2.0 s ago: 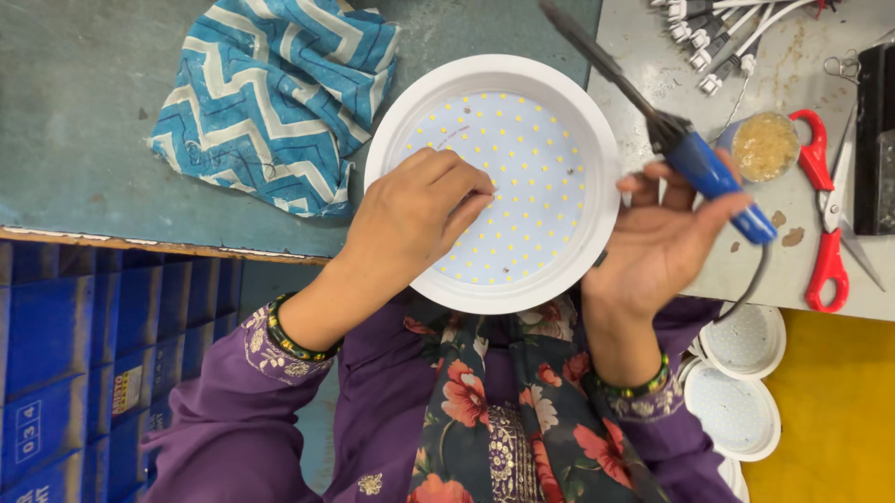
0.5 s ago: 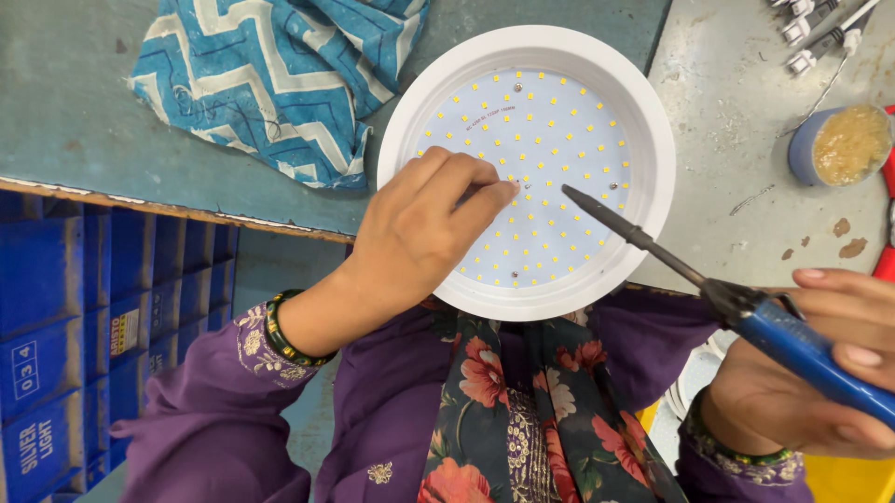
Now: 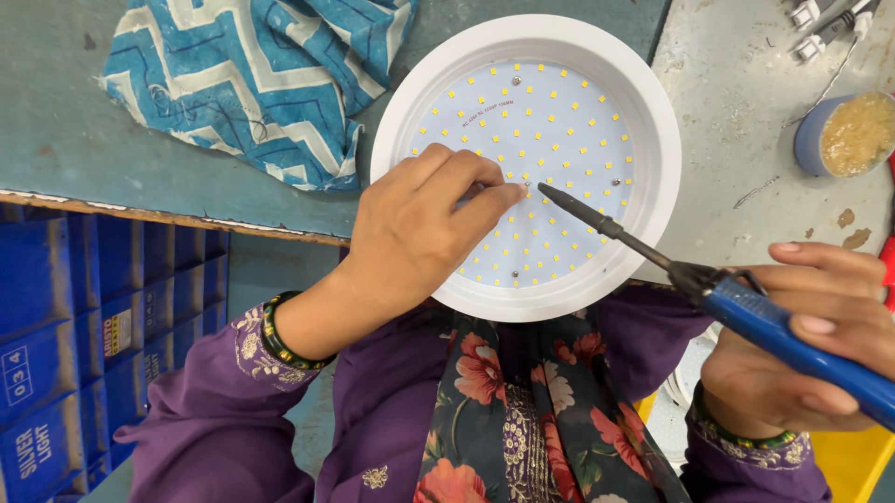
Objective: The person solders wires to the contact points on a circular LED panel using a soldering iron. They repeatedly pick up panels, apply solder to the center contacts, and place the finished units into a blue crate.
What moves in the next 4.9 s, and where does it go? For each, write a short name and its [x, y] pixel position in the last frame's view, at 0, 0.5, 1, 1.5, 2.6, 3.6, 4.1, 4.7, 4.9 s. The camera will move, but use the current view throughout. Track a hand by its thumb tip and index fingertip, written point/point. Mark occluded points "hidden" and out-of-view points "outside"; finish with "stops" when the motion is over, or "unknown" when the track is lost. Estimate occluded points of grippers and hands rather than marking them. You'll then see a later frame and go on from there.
blue soldering iron: [716, 291] [699, 296] [697, 295] [697, 293] [680, 302] [694, 303] [681, 298] [768, 314] [822, 302]
right hand: [829, 401]/[808, 319] [791, 408]/[789, 331] [789, 396]/[787, 324] [795, 385]/[779, 318] [769, 406]/[747, 338] [776, 382]/[767, 343] [766, 380]/[762, 327] [894, 435]/[831, 360] outside/[842, 351]

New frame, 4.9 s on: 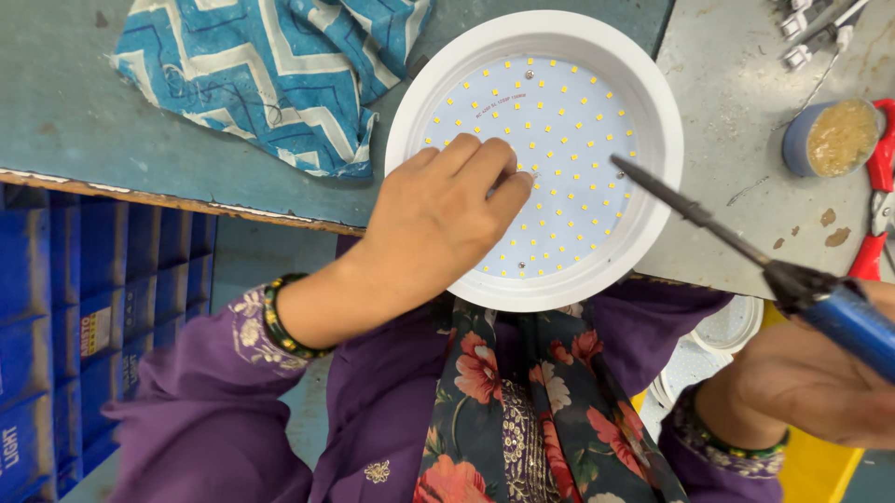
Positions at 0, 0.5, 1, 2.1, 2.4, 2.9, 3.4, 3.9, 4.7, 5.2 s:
blue soldering iron: [818, 298] outside outside [866, 273] [874, 283] [856, 283] [829, 300] [720, 312] [706, 305] [689, 305]
round white LED panel: [533, 161] [532, 143] [565, 154] [585, 174] [573, 168] [554, 161] [549, 159] [543, 162] stops
left hand: [504, 197]/[518, 178] [629, 44]/[611, 5] [469, 129]/[460, 111] [569, 184]/[578, 178] [564, 196]/[565, 183] [533, 193]/[558, 165] [540, 188]/[532, 167] [539, 182]/[527, 164] stops
right hand: outside/[835, 345] outside/[883, 370] outside outside/[840, 290] outside/[828, 303] [890, 401]/[808, 312] outside/[810, 300] [818, 403]/[810, 339] [786, 398]/[795, 337] [767, 406]/[763, 342]

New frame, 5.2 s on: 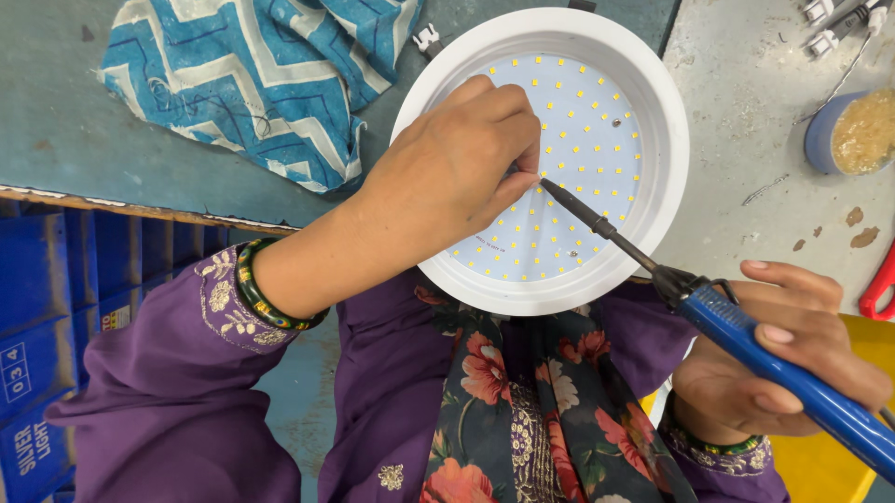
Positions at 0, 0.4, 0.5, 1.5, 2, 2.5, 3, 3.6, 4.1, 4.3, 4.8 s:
blue soldering iron: [699, 303] [698, 305] [695, 303] [692, 305] [712, 306] [751, 303] [706, 295] [693, 294] [690, 291] stops
left hand: [532, 181]/[519, 165] [532, 181]/[519, 165] [531, 180]/[519, 165] [533, 181]/[521, 166] [532, 186]/[523, 167] [533, 184]/[520, 164] [505, 184]/[515, 171] [516, 186]/[520, 172] stops
right hand: [783, 410]/[779, 341] [782, 407]/[781, 340] [779, 405]/[782, 340] [777, 396]/[780, 334] [810, 412]/[805, 341] [853, 411]/[844, 341] [788, 389]/[803, 327] [773, 382]/[784, 325] [769, 374]/[777, 320] stops

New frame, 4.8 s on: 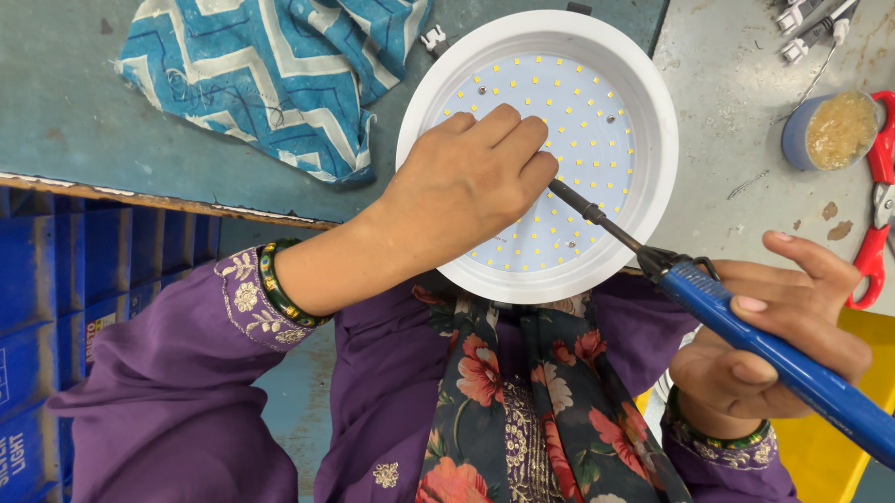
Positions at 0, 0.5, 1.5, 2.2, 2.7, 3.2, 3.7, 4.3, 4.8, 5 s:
blue soldering iron: [682, 281] [868, 265] [884, 192] outside outside [879, 182] [816, 147] [797, 142] [759, 135] [757, 132]
round white LED panel: [537, 156] [536, 156] outside hidden hidden hidden hidden hidden hidden hidden
round white LED panel: hidden hidden outside outside [567, 72] [567, 122] [572, 129] [550, 136] stops
left hand: [521, 182]/[525, 170] [516, 185]/[526, 171] outside unknown
right hand: [763, 363]/[775, 310] outside/[856, 307] outside/[890, 288] outside outside/[886, 302] outside [866, 251]/[853, 183] [849, 255]/[823, 169] [820, 238]/[798, 157] [815, 238]/[792, 159]

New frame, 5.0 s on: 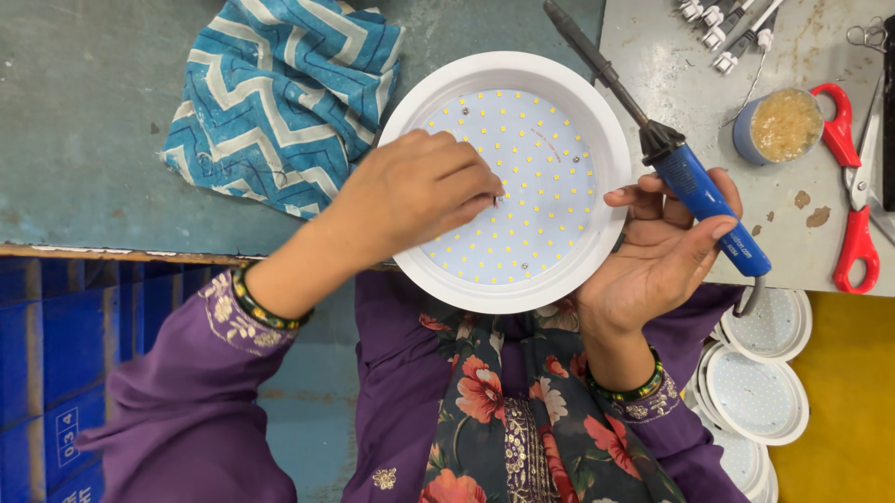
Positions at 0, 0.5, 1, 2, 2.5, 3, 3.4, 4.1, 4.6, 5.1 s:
blue soldering iron: [670, 155] [666, 160] [660, 157] [686, 136] [698, 142] [801, 291] [713, 310] [659, 310] [646, 309] [638, 308]
left hand: [486, 208]/[487, 191] [478, 190]/[474, 178] [485, 216]/[485, 203] [488, 201]/[492, 185] [498, 203]/[497, 189] [488, 208]/[496, 197] [486, 214]/[482, 208] [489, 209]/[485, 198] stops
right hand: [737, 232]/[711, 172] [735, 232]/[708, 174] [733, 223]/[704, 168] [749, 211]/[724, 157] [759, 227]/[741, 170] [862, 371]/[787, 314] [806, 376]/[784, 330] [738, 381]/[743, 333] [720, 388]/[731, 334] [711, 379]/[723, 334]

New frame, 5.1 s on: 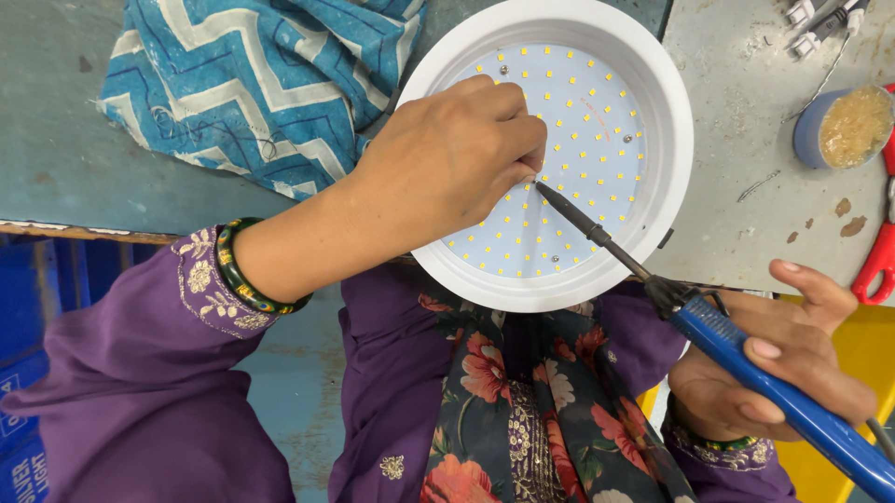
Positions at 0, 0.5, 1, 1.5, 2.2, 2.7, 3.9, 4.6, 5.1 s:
blue soldering iron: [689, 312] [685, 312] [696, 324] [862, 239] [842, 165] [801, 82] [785, 225] [751, 223] [710, 171]
round white LED panel: [543, 155] [540, 158] [542, 159] [536, 160] [504, 120] [516, 116] [482, 153] [447, 162] [515, 170]
left hand: [529, 176]/[524, 166] [526, 176]/[515, 168] [526, 181]/[516, 173] [547, 274]/[572, 198] [348, 121]/[388, 127] [506, 146]/[521, 119] [478, 157]/[484, 143] [445, 171]/[443, 166] [502, 192]/[525, 171]
right hand: [775, 409]/[785, 353] [776, 407]/[790, 354] [794, 434]/[779, 359] outside outside [889, 172]/[871, 92] [837, 326]/[836, 258] [821, 312]/[808, 244] [791, 265]/[778, 204]

